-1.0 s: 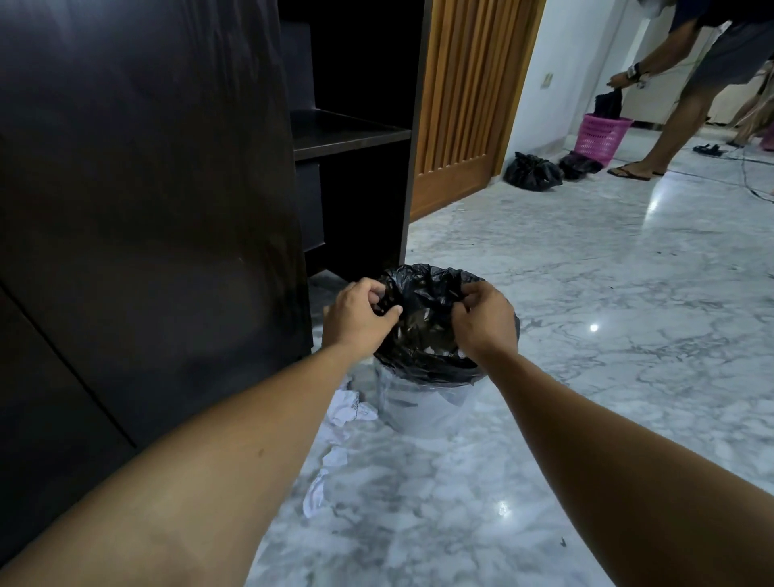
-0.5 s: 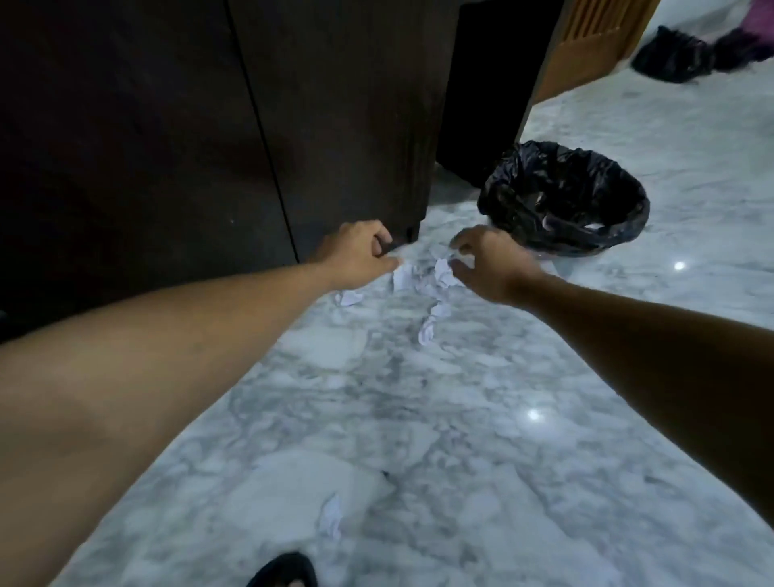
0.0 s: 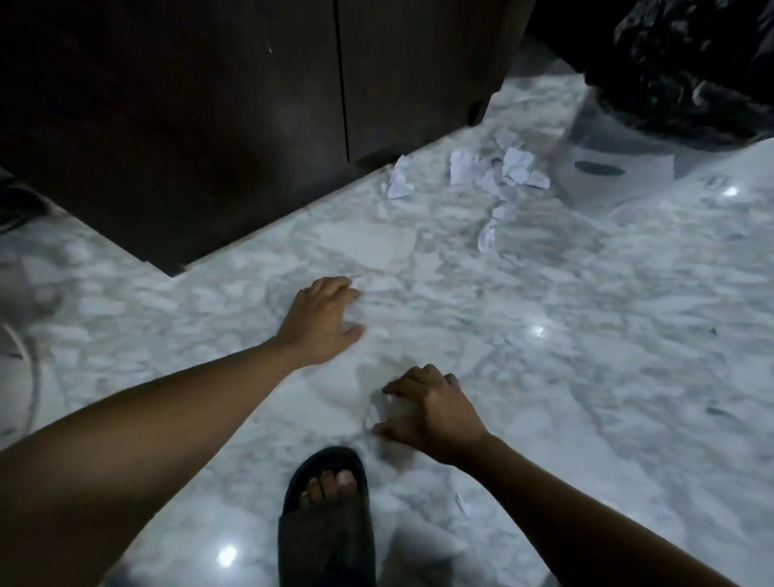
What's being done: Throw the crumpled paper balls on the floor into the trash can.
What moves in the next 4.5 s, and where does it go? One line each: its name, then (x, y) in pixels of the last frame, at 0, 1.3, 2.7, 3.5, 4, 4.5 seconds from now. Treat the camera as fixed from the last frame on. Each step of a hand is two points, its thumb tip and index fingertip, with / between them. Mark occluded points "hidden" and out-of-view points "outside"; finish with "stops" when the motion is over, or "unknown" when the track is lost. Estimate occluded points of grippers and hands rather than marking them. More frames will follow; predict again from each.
crumpled white paper wad: (518, 167) (518, 167) (518, 167) (469, 261) (463, 269) (442, 321)
crumpled white paper wad: (398, 182) (398, 182) (398, 182) (413, 256) (393, 246) (400, 325)
small crumpled white paper: (381, 411) hidden (471, 295) (455, 309) (456, 313) (436, 364)
left hand: (364, 327)/(356, 292) (396, 312)/(380, 258) (398, 297)/(417, 194) (426, 279)/(431, 199) (409, 258)/(423, 174) (415, 350)/(405, 285)
right hand: (377, 428)/(385, 394) (500, 275)/(526, 252) (477, 153)/(502, 128) (459, 273)/(498, 235) (463, 270)/(490, 244) (445, 321)/(454, 295)

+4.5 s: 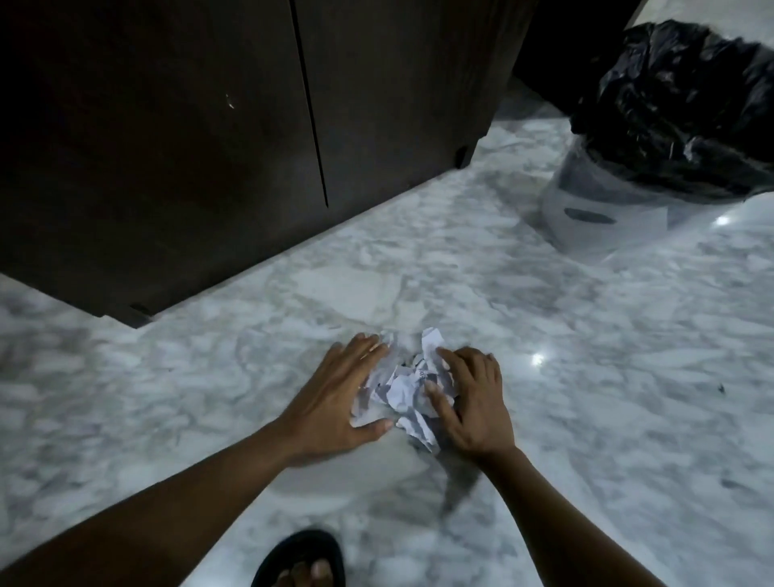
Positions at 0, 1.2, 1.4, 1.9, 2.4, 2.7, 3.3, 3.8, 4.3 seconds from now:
crumpled white paper wad: (426, 379) (421, 394) (425, 387) (445, 382) (447, 386) (447, 387) (454, 382) (594, 252) outside
crumpled white paper wad: (380, 385) (383, 380) (387, 378) (380, 390) (375, 386) (376, 394) (378, 381) (459, 254) outside
left hand: (394, 417)/(385, 341) (385, 379)/(394, 361) (376, 375)/(392, 351) (390, 390)/(395, 366) (391, 389)/(391, 378) (397, 395)/(390, 383) (396, 371)/(394, 374) (483, 248)/(478, 245) outside
right hand: (428, 382)/(439, 351) (407, 435)/(407, 349) (405, 422)/(403, 368) (429, 385)/(428, 375) (428, 377)/(441, 380) (433, 376)/(446, 383) (432, 369)/(449, 383) (553, 231)/(567, 259) outside

